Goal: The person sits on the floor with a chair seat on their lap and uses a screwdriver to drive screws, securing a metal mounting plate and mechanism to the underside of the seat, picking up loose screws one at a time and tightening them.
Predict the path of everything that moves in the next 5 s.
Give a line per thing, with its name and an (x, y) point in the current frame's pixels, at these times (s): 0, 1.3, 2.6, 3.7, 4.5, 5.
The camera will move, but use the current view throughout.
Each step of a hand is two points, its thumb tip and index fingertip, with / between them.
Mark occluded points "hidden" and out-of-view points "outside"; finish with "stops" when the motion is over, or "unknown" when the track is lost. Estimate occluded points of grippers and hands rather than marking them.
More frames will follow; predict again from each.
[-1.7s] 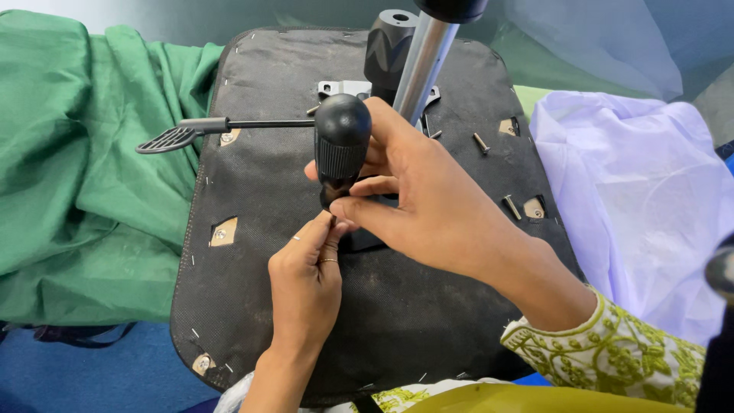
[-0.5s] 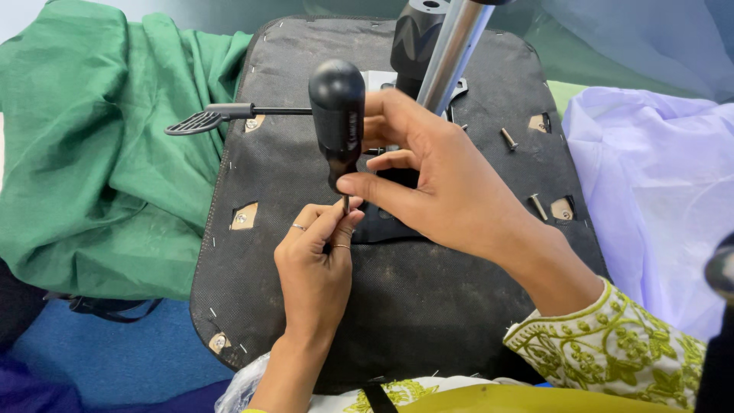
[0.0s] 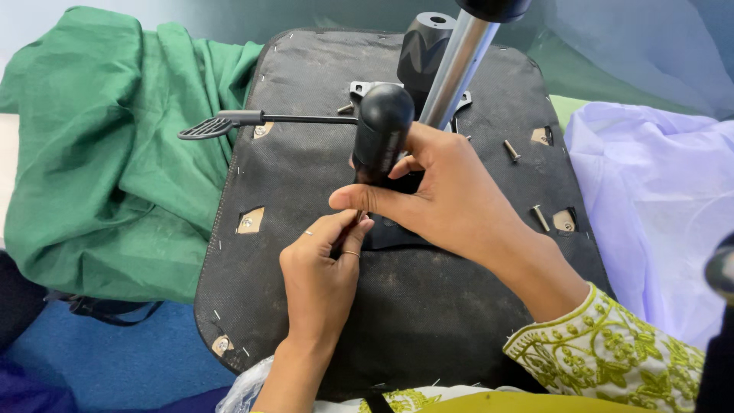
black-handled screwdriver: (374, 163) (369, 191) (354, 167) (367, 170) (331, 156) (350, 156)
left hand: (365, 221)/(358, 212) (357, 238)/(366, 212) (354, 222)/(359, 217) (369, 224)/(355, 206) (361, 216)/(352, 207) (364, 219)/(357, 213)
right hand: (347, 207)/(365, 171) (369, 229)/(334, 141) (348, 215)/(342, 170) (353, 209)/(349, 149) (320, 200)/(330, 148) (337, 205)/(333, 146)

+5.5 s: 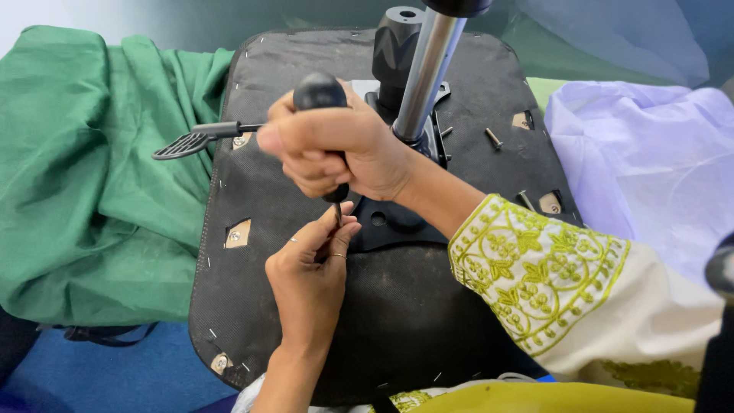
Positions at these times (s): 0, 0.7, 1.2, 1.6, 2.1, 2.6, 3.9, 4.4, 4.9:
black-handled screwdriver: (329, 155) (343, 161) (326, 155) (358, 162) (331, 158) (343, 152) (301, 179) (362, 138) (325, 184)
left hand: (353, 225)/(345, 204) (355, 226)/(344, 208) (348, 225)/(343, 205) (352, 227)/(347, 207) (352, 227)/(347, 210) (354, 232)/(348, 209) (354, 227)/(347, 218) (354, 230)/(345, 210) (357, 227)/(347, 216)
right hand: (273, 137)/(340, 156) (322, 188)/(354, 170) (270, 151)/(327, 161) (298, 132)/(341, 169) (298, 154)/(323, 163) (283, 113)/(319, 164) (252, 220)/(301, 204) (315, 94)/(337, 126) (312, 229)/(338, 211)

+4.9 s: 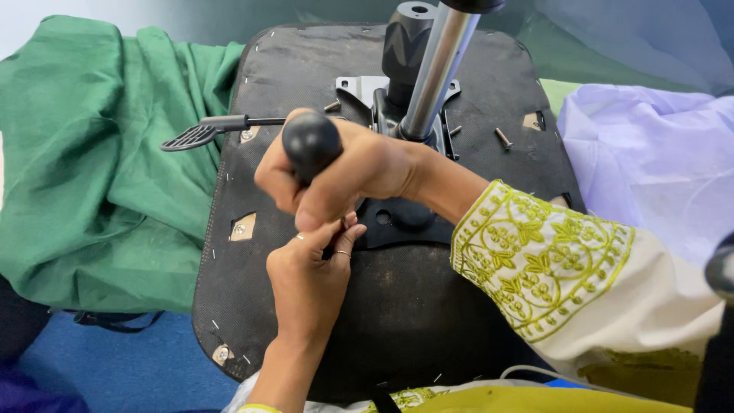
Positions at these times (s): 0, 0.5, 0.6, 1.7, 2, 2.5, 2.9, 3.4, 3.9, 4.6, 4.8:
black-handled screwdriver: (326, 178) (322, 155) (323, 156) (319, 164) (331, 171) (347, 152) (339, 174) (321, 183) (540, 106) (661, 131) (682, 137)
silver screw: (468, 195) (468, 195) (468, 195) (468, 195) (468, 195) (468, 195) (468, 195) (468, 195) (468, 195) (481, 202) (479, 201)
left hand: (360, 224)/(350, 212) (345, 219)/(340, 207) (344, 219)/(339, 207) (340, 220)/(338, 210) (345, 225)/(341, 215) (339, 225)/(340, 208) (344, 228)/(342, 214) (341, 232)/(336, 212) (446, 227)/(456, 205) (464, 173)/(464, 171) (465, 179)/(465, 180)
right hand: (311, 224)/(339, 206) (284, 176)/(325, 168) (288, 176)/(326, 169) (252, 165)/(298, 172) (287, 211)/(331, 199) (291, 111)/(341, 154) (304, 210)/(338, 203) (251, 171)/(294, 196) (603, 36)/(600, 98) (649, 87)/(670, 122) (663, 94)/(687, 130)

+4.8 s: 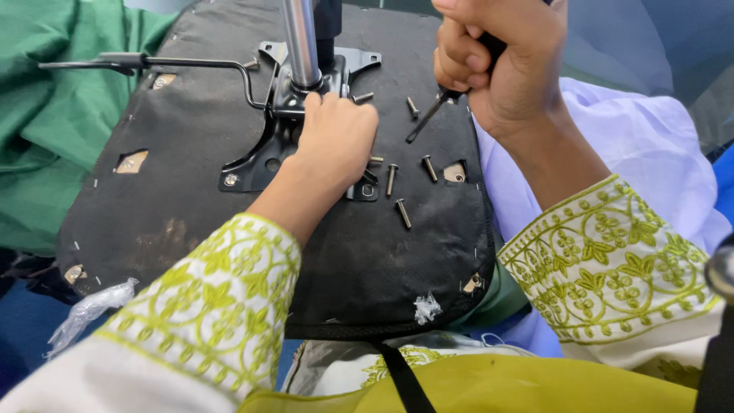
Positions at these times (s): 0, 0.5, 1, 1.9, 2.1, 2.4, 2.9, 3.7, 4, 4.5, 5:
black-handled screwdriver: (484, 52) (473, 52) (482, 52) (469, 58) (473, 45) (445, 67) (430, 57) (427, 86) (447, 93) (450, 93) (461, 89)
silver screw: (375, 159) (363, 198) (371, 193) (384, 185) (381, 186) (380, 183) (377, 185) (380, 184) (382, 187) (383, 187) (382, 193)
left hand: (361, 137)/(362, 138) (358, 192)/(368, 184) (384, 189)/(395, 174) (384, 189)/(383, 174) (381, 189)/(373, 167) (379, 189)/(375, 151) (376, 183)/(378, 166) (374, 192)/(383, 171) (392, 195)/(382, 177) (386, 189)/(382, 182) (396, 195)/(386, 165)
right hand: (452, 1)/(489, 45) outside/(476, 39) outside/(484, 43) (438, 1)/(475, 51) outside/(482, 45) (431, 72)/(463, 81) (433, 94)/(458, 75) (390, 56)/(418, 91) (420, 52)/(440, 96) (421, 62)/(442, 102) (439, 41)/(452, 83)

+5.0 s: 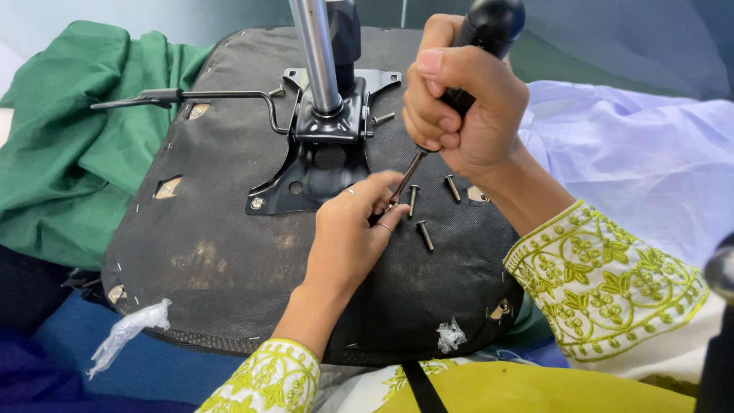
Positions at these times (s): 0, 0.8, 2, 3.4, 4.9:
black-handled screwdriver: (456, 101) (412, 80) (368, 101) (434, 89) (449, 88)
silver screw: (391, 206) (383, 199) (374, 192) (386, 203) (392, 201)
left hand: (406, 208)/(394, 178) (384, 200)/(383, 173) (374, 194)/(380, 171) (392, 204)/(372, 160) (398, 203)/(390, 189)
right hand: (430, 56)/(447, 96) (388, 133)/(385, 82) (353, 148)/(354, 83) (411, 110)/(418, 71) (412, 137)/(425, 80)

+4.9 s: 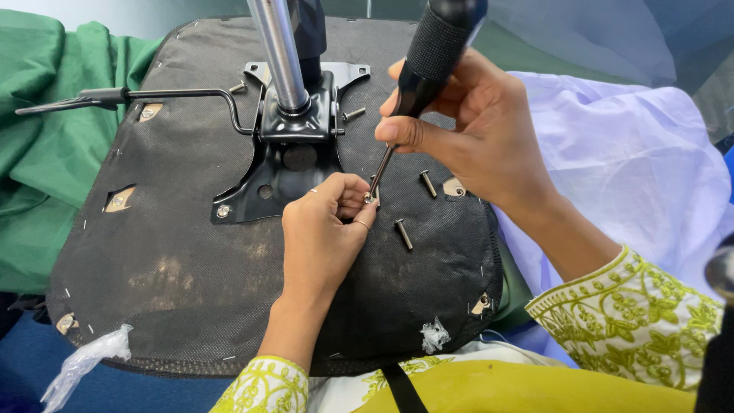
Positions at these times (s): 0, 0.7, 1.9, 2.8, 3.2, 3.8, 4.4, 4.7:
black-handled screwdriver: (420, 83) (406, 106) (390, 117) (414, 101) (395, 101) (411, 129) (427, 135) (435, 119)
silver screw: (368, 198) (373, 200) (369, 201) (362, 210) hidden hidden (369, 229) (383, 207)
left hand: (374, 200)/(365, 186) (383, 205)/(365, 173) (376, 207)/(368, 179) (380, 208)/(372, 183) (380, 201)/(375, 183) (384, 199)/(380, 183) (385, 209)/(377, 191) (386, 207)/(376, 188)
right hand: (385, 133)/(395, 75) (374, 154)/(389, 105) (378, 164)/(376, 93) (404, 155)/(390, 88) (389, 159)/(377, 91) (381, 155)/(403, 95) (396, 167)/(403, 116) (405, 164)/(405, 111)

